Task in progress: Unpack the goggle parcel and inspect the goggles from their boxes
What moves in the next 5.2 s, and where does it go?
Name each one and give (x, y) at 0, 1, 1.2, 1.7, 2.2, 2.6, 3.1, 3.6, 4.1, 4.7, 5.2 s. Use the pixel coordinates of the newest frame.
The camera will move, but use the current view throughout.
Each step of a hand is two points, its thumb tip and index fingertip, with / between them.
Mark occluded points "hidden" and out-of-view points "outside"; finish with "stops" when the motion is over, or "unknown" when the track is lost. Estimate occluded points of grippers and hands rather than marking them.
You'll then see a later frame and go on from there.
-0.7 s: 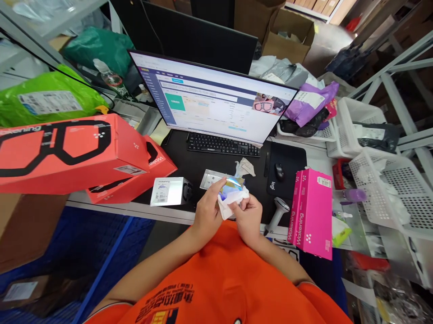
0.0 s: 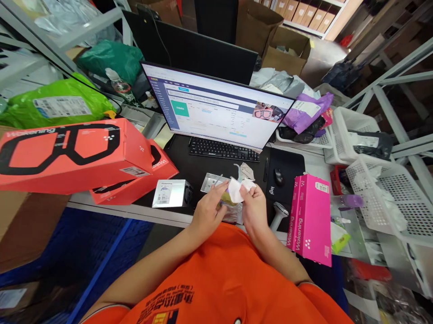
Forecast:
mirrored sports goggles: (231, 194) (232, 202) (226, 202) (226, 206) (229, 212) (228, 204) (221, 201) (222, 207) (225, 214) (225, 214) (221, 203)
white cleaning tissue: (239, 189) (240, 198) (237, 206) (243, 209) (227, 208) (234, 215) (235, 209) (246, 202) (261, 192) (232, 210) (226, 212)
left hand: (222, 203)/(231, 183) (217, 205)/(236, 197) (217, 200)/(227, 190) (217, 201)/(226, 192) (225, 204)/(228, 204) (220, 201)/(227, 199) (213, 198)/(221, 192) (212, 199)/(221, 194) (217, 204)/(225, 198) (221, 206)/(227, 200) (218, 206)/(223, 199)
right hand: (239, 188)/(247, 194) (245, 200)/(254, 206) (238, 207)/(247, 209) (244, 213)/(250, 206) (230, 212)/(238, 210) (232, 218)/(243, 211) (231, 209)/(233, 205) (247, 201)/(241, 199) (269, 190)/(272, 187) (239, 212)/(235, 218) (224, 213)/(237, 212)

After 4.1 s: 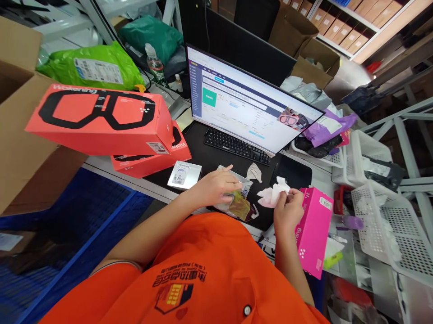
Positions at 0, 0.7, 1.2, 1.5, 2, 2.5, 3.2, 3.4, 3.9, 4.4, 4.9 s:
mirrored sports goggles: (239, 205) (238, 205) (235, 195) (240, 198) (235, 198) (235, 203) (243, 189) (247, 180) (250, 182) (252, 188) (249, 185)
white cleaning tissue: (273, 193) (247, 203) (239, 204) (246, 208) hidden hidden (250, 191) (253, 187) (248, 192) (267, 184) (260, 182)
left hand: (233, 194)/(242, 190) (235, 197)/(243, 192) (231, 197)/(238, 192) (233, 198)/(238, 192) (228, 194)/(233, 195) (233, 197)/(236, 194) (228, 187)/(239, 170) (236, 205)/(241, 180) (236, 199)/(248, 185) (237, 202)/(245, 193) (243, 196)/(244, 192)
right hand: (283, 192)/(285, 191) (255, 206)/(248, 211) (238, 204)/(249, 207) (246, 206)/(259, 211) unknown

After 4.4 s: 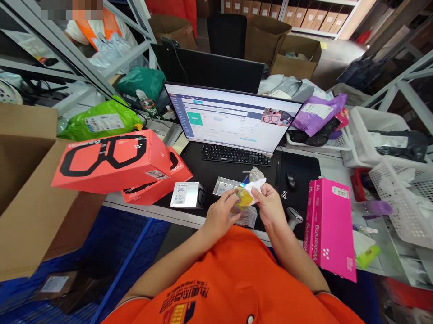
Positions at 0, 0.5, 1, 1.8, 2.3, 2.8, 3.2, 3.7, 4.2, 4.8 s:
white cleaning tissue: (256, 187) (248, 187) (245, 189) (254, 183) (256, 189) (240, 205) (261, 186) (243, 181) (249, 180) (249, 210)
left hand: (235, 210)/(240, 201) (235, 204)/(235, 200) (235, 203)/(236, 198) (236, 204)/(238, 201) (233, 210)/(235, 207) (235, 203)/(231, 202) (235, 206)/(233, 205) (236, 207)/(233, 206) (234, 205)/(230, 203) (244, 210)/(235, 206)
right hand: (251, 189)/(265, 196) (242, 189)/(255, 191) (241, 191)/(252, 193) (248, 187)/(256, 193) (254, 187)/(259, 189) (241, 207)/(253, 208) (269, 197)/(265, 191) (244, 201)/(239, 186) (256, 186)/(252, 177) (252, 208)/(246, 194)

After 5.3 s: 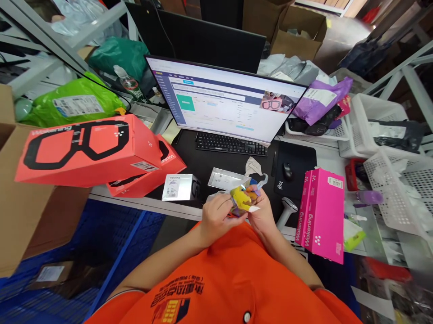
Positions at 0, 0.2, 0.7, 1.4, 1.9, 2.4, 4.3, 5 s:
mirrored sports goggles: (243, 197) (246, 195) (250, 196) (252, 192) (248, 196) (251, 190) (245, 187) (250, 192)
white cleaning tissue: (253, 208) (256, 203) (262, 200) (268, 187) (263, 202) (271, 189) hidden (268, 191)
left hand: (246, 211)/(237, 209) (246, 208)/(237, 208) (249, 210)/(241, 210) (248, 210)/(240, 209) (246, 209)/(239, 210) (247, 205)/(240, 205) (242, 200)/(237, 202) (250, 205)/(244, 199)
right hand: (238, 203)/(248, 192) (241, 200)/(249, 190) (246, 197)/(251, 188) (250, 194)/(255, 186) (246, 201)/(254, 188) (252, 193)/(258, 185) unknown

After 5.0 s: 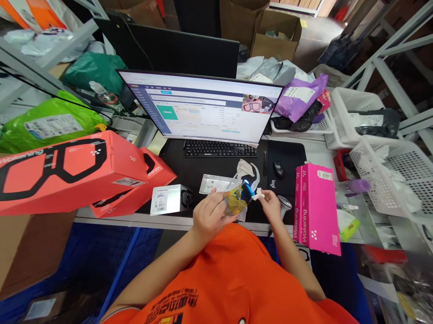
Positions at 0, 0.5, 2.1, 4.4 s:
mirrored sports goggles: (237, 198) (238, 196) (259, 201) hidden
small spray bottle: (348, 207) (348, 207) (348, 207) (279, 210)
left hand: (237, 211)/(231, 206) (237, 210)/(231, 206) (258, 190)/(258, 204) unknown
right hand: (257, 197)/(260, 194) (254, 203)/(251, 199) (312, 222)/(306, 217) (270, 215)/(281, 194)

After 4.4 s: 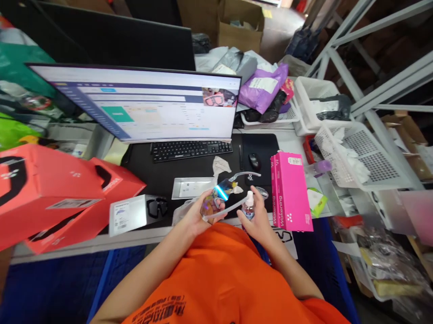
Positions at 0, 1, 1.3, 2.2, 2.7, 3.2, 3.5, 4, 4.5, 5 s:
mirrored sports goggles: hidden (214, 198) (214, 199) (211, 204) (207, 209) (206, 205) (206, 204) (204, 207) (201, 212) (203, 207)
white cleaning tissue: (236, 189) (236, 189) (232, 188) (219, 186) (216, 189) (222, 186) (213, 192) (208, 182) (204, 198) (206, 196)
right hand: (242, 211)/(249, 188) (295, 183)/(300, 176) (232, 191)/(234, 183) (226, 200)/(212, 192) (220, 199)/(206, 195) (226, 194)/(212, 192) (219, 199)/(206, 198) (214, 192)/(201, 190) (208, 203)/(199, 206) (214, 200)/(205, 202)

